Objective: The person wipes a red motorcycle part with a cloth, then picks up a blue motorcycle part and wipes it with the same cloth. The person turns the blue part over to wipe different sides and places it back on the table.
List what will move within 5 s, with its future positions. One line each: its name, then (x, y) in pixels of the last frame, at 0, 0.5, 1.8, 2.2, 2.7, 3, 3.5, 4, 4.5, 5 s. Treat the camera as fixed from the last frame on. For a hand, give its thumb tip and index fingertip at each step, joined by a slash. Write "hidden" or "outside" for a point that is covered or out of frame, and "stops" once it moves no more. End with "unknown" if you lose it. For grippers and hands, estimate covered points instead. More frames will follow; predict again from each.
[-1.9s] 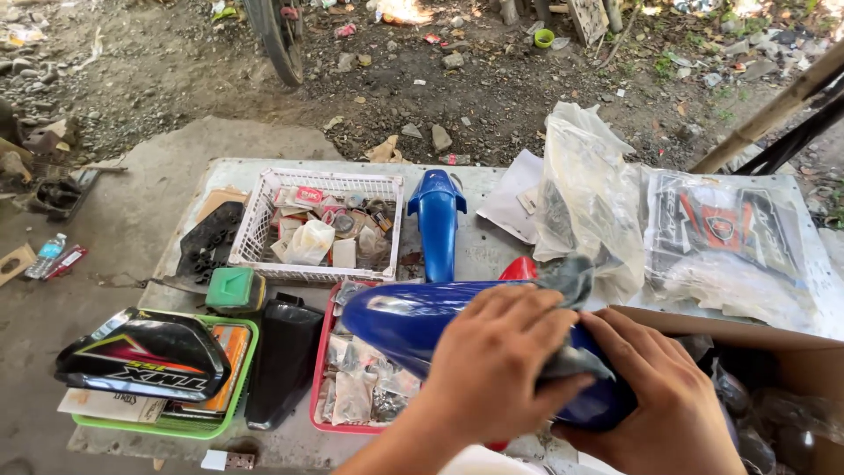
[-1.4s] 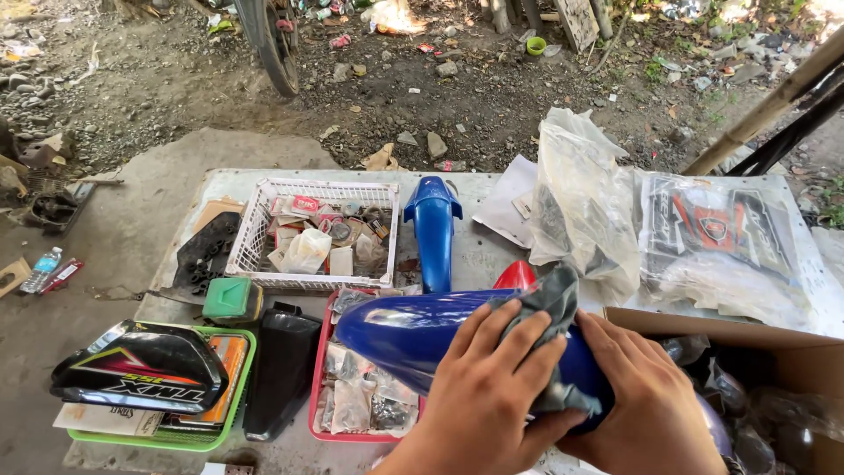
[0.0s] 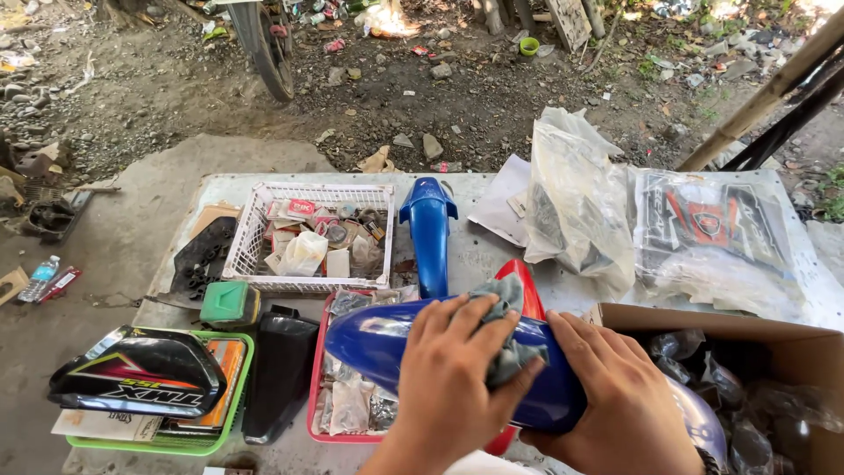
dark blue motorcycle fender: (527, 376) (553, 372) (540, 379) (536, 380) (512, 400) (496, 405) (502, 406) (526, 362) (500, 276) (496, 279)
gray-green cloth: (501, 330) (497, 342) (460, 313) (510, 318) (514, 350) (498, 341) (513, 329) (479, 327) (497, 321) (507, 291)
left hand: (539, 360)/(515, 316) (535, 383)/(509, 318) (483, 313)/(444, 339) (527, 300)/(506, 304) (537, 339)/(502, 333) (520, 325)/(459, 356) (543, 330)/(467, 351) (510, 360)/(483, 315) (508, 387)/(516, 340) (523, 359)/(528, 301)
right hand: (531, 435)/(551, 320) (554, 439)/(577, 316) (572, 452)/(579, 322) (547, 433)/(556, 321) (526, 433)/(518, 339) (522, 450)/(509, 343) (527, 452)/(522, 352) (553, 435)/(563, 307) (538, 394)/(590, 292) (527, 391)/(592, 295)

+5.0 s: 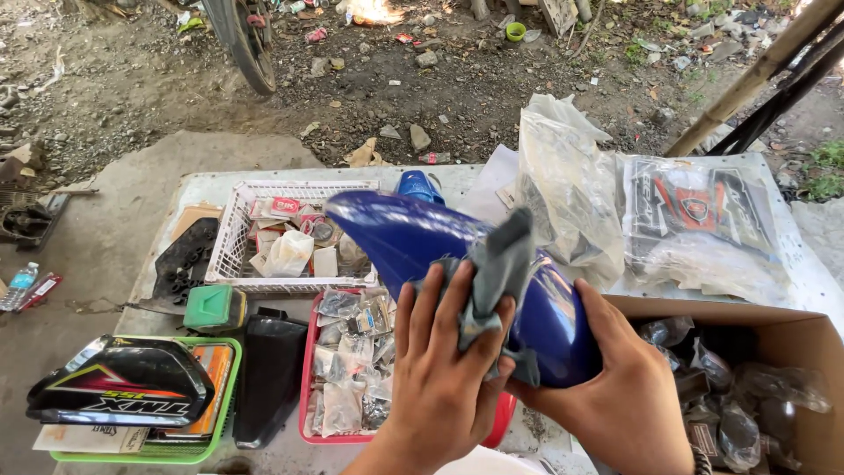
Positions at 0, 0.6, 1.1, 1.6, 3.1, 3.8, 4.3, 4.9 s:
dark blue motorcycle fender: (481, 277) (502, 361) (543, 368) (555, 371) (532, 377) (467, 390) (439, 371) (528, 368)
gray-green cloth: (491, 290) (525, 347) (425, 369) (418, 372) (510, 379) (509, 403) (533, 391) (438, 365)
left hand: (509, 359)/(512, 301) (577, 366)/(518, 313) (428, 420)/(443, 308) (441, 438)/(451, 308) (521, 412)/(520, 323) (478, 437)/(515, 332) (516, 385)/(533, 316) (447, 441)/(464, 307)
right hand: (515, 390)/(578, 290) (530, 393)/(519, 312) (573, 442)/(572, 306) (587, 447)/(569, 310) (551, 432)/(554, 330) (552, 433)/(532, 335) (566, 400)/(537, 327) (624, 430)/(617, 331)

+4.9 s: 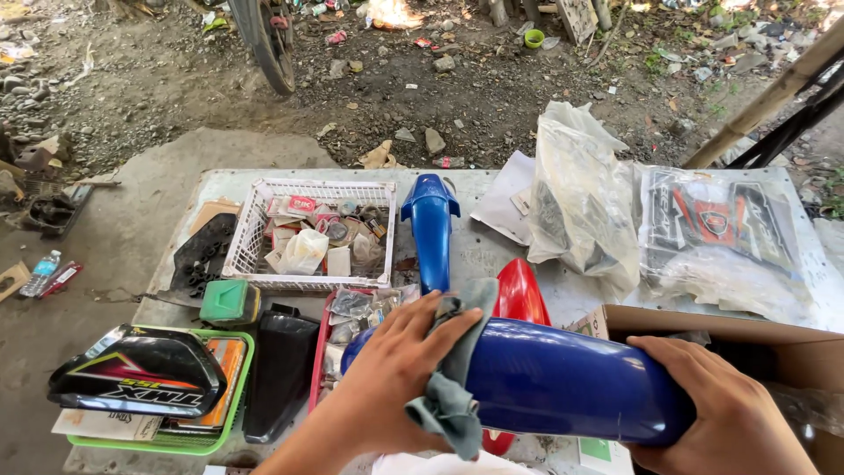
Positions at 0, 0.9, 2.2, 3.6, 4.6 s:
dark blue motorcycle fender: (541, 377) (562, 393) (549, 414) (556, 416) (566, 405)
gray-green cloth: (452, 369) (390, 378) (392, 373) (355, 373) (410, 356)
left hand: (458, 447)/(481, 313) (413, 467)/(420, 327) (381, 426)/(406, 355) (360, 420)/(369, 352) (449, 409)/(428, 314)
right hand: (638, 445)/(634, 344) outside/(674, 320) (643, 434)/(607, 341) (660, 468)/(619, 332) (633, 462)/(603, 343)

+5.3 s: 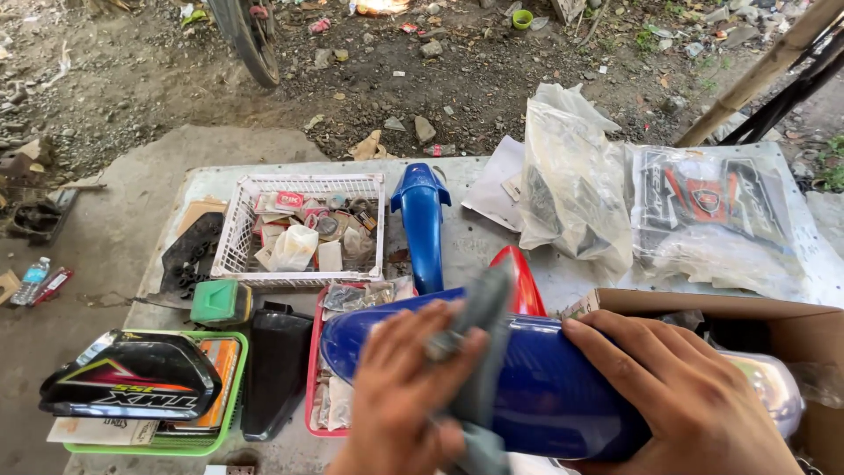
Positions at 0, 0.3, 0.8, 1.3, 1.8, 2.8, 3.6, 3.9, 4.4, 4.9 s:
dark blue motorcycle fender: (554, 385) (541, 375) (532, 376) (526, 392) (524, 394) (528, 360) (530, 357) (527, 368) (531, 371) (535, 382)
gray-green cloth: (475, 363) (495, 367) (447, 373) (439, 355) (455, 356) (486, 383) (463, 375) (366, 326) (446, 382) (514, 378)
left hand: (464, 432)/(486, 336) (516, 399)/(525, 394) (462, 388)/(452, 331) (479, 394)/(461, 327) (497, 387)/(479, 313) (540, 418)/(494, 324) (499, 390)/(462, 310) (381, 335)/(369, 283) (484, 409)/(466, 344) (532, 416)/(532, 329)
right hand: (585, 461)/(571, 326) (599, 462)/(567, 322) (555, 448)/(557, 316) (557, 467)/(539, 335) (560, 463)/(532, 333) (550, 428)/(552, 312) (556, 426)/(566, 306) (556, 431)/(560, 315) (576, 444)/(571, 317) (567, 453)/(536, 326)

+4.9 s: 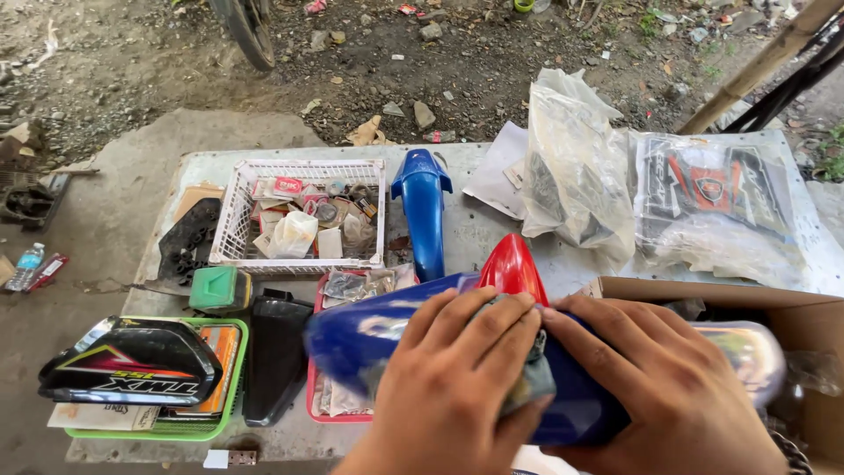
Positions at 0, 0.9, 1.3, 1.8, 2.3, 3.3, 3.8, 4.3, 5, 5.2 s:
dark blue motorcycle fender: (543, 367) (541, 360) (531, 371) (502, 365) (505, 346) (535, 222) (550, 218) (553, 232) (554, 242) (549, 246)
gray-green cloth: (525, 363) (475, 410) (440, 388) (460, 380) (457, 366) (337, 223) (368, 204) (428, 238) (437, 239) (386, 213)
left hand: (543, 400)/(544, 312) (504, 422)/(520, 393) (472, 412)/(451, 341) (485, 409)/(472, 346) (491, 392)/(476, 333) (344, 231)/(338, 151) (385, 217)/(376, 136) (450, 261)/(449, 177) (455, 260)/(457, 180) (395, 229)/(394, 150)
right hand: (574, 437)/(546, 310) (563, 429)/(561, 310) (552, 437)/(543, 321) (517, 415)/(513, 328) (522, 398)/(525, 311) (546, 275)/(599, 169) (581, 287)/(617, 170) (583, 302)/(611, 191) (580, 312)/(608, 209) (576, 315)/(616, 213)

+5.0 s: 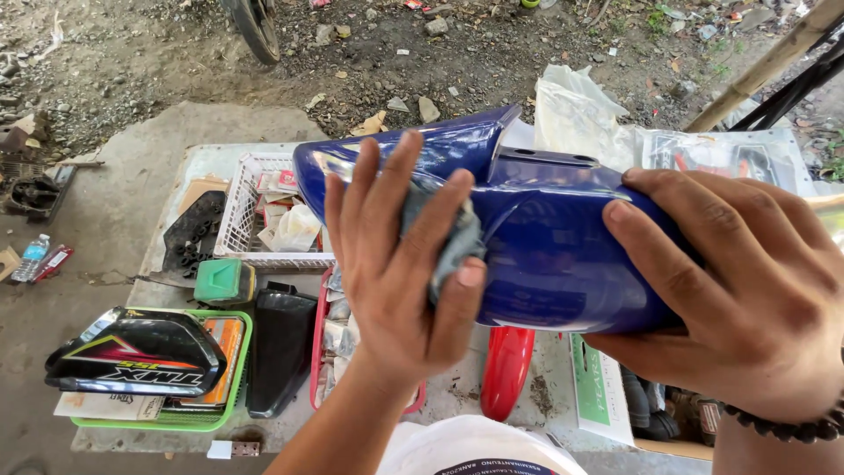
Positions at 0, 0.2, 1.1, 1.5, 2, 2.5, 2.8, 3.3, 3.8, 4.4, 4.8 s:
dark blue motorcycle fender: (561, 240) (556, 244) (534, 295) (519, 308) (513, 358) (530, 388) (541, 380) (522, 380) (537, 381) (539, 373) (542, 377)
gray-green cloth: (446, 235) (395, 208) (459, 324) (488, 374) (421, 355) (413, 316) (460, 343) (433, 317) (445, 315) (408, 324) (438, 297)
left hand: (463, 255)/(466, 177) (404, 224)/(404, 146) (490, 344)/(475, 275) (540, 408)/(541, 353) (462, 376)/(442, 292) (428, 313)/(431, 308) (483, 358)/(471, 305) (440, 320)/(455, 287) (432, 322)/(465, 297) (407, 334)/(433, 285) (434, 313)/(443, 282)
right hand: (585, 311)/(615, 208) (581, 313)/(624, 212) (553, 366)/(561, 277) (547, 388)/(559, 299) (541, 410)/(530, 321) (532, 435)/(511, 346) (533, 424)/(506, 342) (520, 424)/(488, 348) (516, 422)/(473, 358) (519, 421)/(471, 351) (510, 420)/(472, 353)

